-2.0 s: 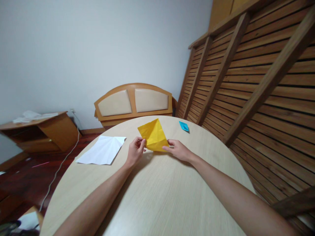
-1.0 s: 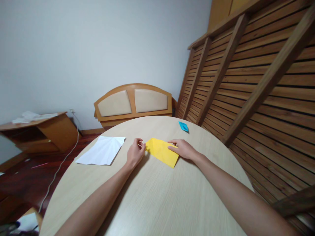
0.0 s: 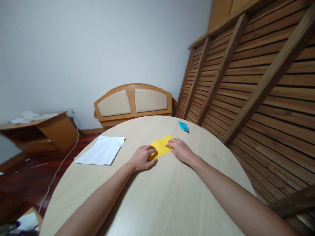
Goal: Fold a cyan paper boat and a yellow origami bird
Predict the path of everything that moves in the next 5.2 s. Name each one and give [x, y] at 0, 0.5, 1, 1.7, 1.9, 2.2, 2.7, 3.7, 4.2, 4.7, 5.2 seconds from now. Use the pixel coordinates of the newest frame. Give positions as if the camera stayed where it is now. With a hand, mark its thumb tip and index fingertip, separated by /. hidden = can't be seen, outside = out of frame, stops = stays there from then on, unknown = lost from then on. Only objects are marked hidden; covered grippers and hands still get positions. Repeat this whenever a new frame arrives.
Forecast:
left hand: [157, 160]/[158, 154] [157, 156]/[157, 153] [156, 155]/[155, 152] [150, 149]/[150, 141] [150, 150]/[150, 143] [146, 149]/[148, 147] [157, 155]/[160, 152] [153, 151]/[155, 148] [152, 152]/[153, 148] [155, 154]/[159, 148] [156, 157]/[159, 149]
right hand: [169, 147]/[165, 147] [161, 157]/[158, 152] [162, 153]/[161, 154] [163, 151]/[163, 151] [163, 151]/[160, 148] [163, 152]/[159, 152] [162, 153]/[161, 152] [160, 159]/[158, 154] [158, 151]/[157, 144] [158, 152]/[156, 145] [163, 159]/[158, 156]

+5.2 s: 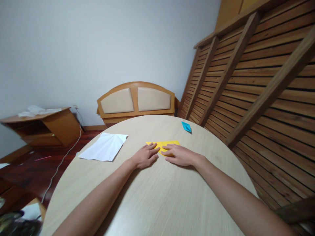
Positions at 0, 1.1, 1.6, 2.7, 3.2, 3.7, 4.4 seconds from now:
left hand: [158, 156]/[161, 149] [156, 155]/[157, 147] [157, 158]/[159, 151] [158, 158]/[158, 153] [153, 148]/[155, 149] [150, 142]/[151, 142] [148, 144]/[154, 143]
right hand: [165, 159]/[160, 155] [172, 157]/[169, 147] [169, 159]/[165, 147] [165, 155]/[166, 151] [168, 151]/[166, 147] [169, 140]/[167, 140] [174, 142]/[172, 144]

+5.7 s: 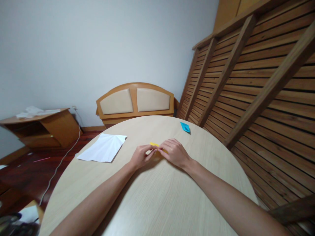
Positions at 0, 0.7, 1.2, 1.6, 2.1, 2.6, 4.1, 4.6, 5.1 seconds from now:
yellow origami paper: [156, 146] [160, 145] [160, 142] [161, 141] [159, 140] [163, 147] [165, 155] [163, 155] [162, 155]
left hand: [156, 150]/[159, 150] [151, 143]/[153, 144] [148, 141]/[150, 142] [150, 144]/[151, 143] [149, 140]/[149, 142] [153, 145]/[152, 147] [158, 158]/[162, 153] [156, 155]/[159, 147] [158, 160]/[158, 146]
right hand: [159, 150]/[160, 150] [166, 143]/[166, 144] [172, 138]/[172, 139] [174, 136]/[175, 138] [165, 144]/[166, 136] [163, 144]/[163, 143] [163, 151]/[165, 142] [160, 164]/[157, 150] [160, 174]/[155, 156]

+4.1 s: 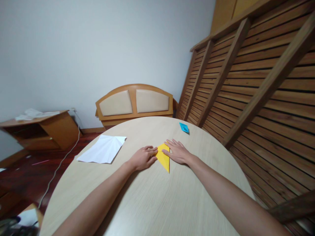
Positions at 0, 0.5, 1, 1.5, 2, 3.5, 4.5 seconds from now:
yellow origami paper: [164, 155] [162, 154] [161, 155] [159, 155] [157, 154] [153, 160] [155, 161]
left hand: [157, 158]/[161, 153] [155, 155]/[158, 148] [157, 160]/[157, 147] [157, 170]/[157, 148] [154, 175]/[154, 151] [150, 166]/[149, 151] [156, 178]/[156, 157]
right hand: [162, 151]/[164, 142] [159, 164]/[156, 150] [159, 173]/[154, 156] [159, 162]/[154, 154] [156, 162]/[151, 153] [154, 172]/[153, 153] [160, 168]/[158, 150]

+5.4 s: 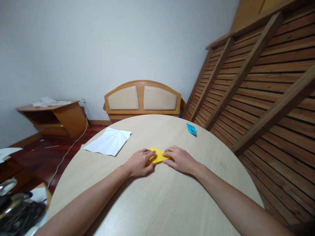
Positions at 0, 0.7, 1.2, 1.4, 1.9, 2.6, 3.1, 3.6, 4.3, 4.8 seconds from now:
yellow origami paper: [158, 156] [157, 156] [157, 157] [157, 157] [157, 158] [157, 161] [157, 161] [159, 159] [163, 158] [163, 160]
left hand: [154, 164]/[158, 157] [155, 162]/[157, 158] [158, 166]/[159, 157] [159, 166]/[159, 156] [159, 164]/[159, 154] [154, 156]/[157, 152] [154, 155]/[156, 152] [153, 153]/[156, 150] [153, 150]/[156, 151] [153, 150]/[154, 153]
right hand: [164, 161]/[162, 157] [163, 159]/[160, 159] [163, 158]/[161, 160] [163, 158]/[162, 159] [162, 157]/[162, 158] [164, 157]/[163, 158] [166, 156]/[161, 155] [167, 155]/[160, 153] [169, 148]/[165, 146] [169, 145]/[166, 142]

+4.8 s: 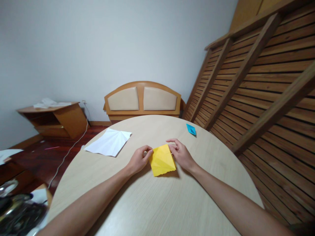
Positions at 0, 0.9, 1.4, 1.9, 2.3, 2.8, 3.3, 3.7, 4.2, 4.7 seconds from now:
yellow origami paper: [162, 161] [162, 168] [162, 170] [164, 164] [162, 160] [160, 163] [164, 160] [163, 159] [163, 161] [161, 157]
left hand: [153, 150]/[153, 153] [156, 155]/[157, 158] [156, 156]/[157, 158] [153, 153]/[156, 155] [152, 152]/[154, 153] [154, 156]/[159, 154] [158, 163]/[163, 158] [158, 166]/[162, 155] [159, 171]/[162, 156] [154, 161]/[155, 153]
right hand: [168, 145]/[165, 142] [160, 155]/[160, 153] [160, 155]/[160, 156] [165, 149]/[162, 150] [165, 150]/[161, 148] [155, 167]/[156, 152] [162, 159]/[164, 146] [158, 164]/[156, 151] [161, 164]/[158, 150] [159, 163]/[162, 147]

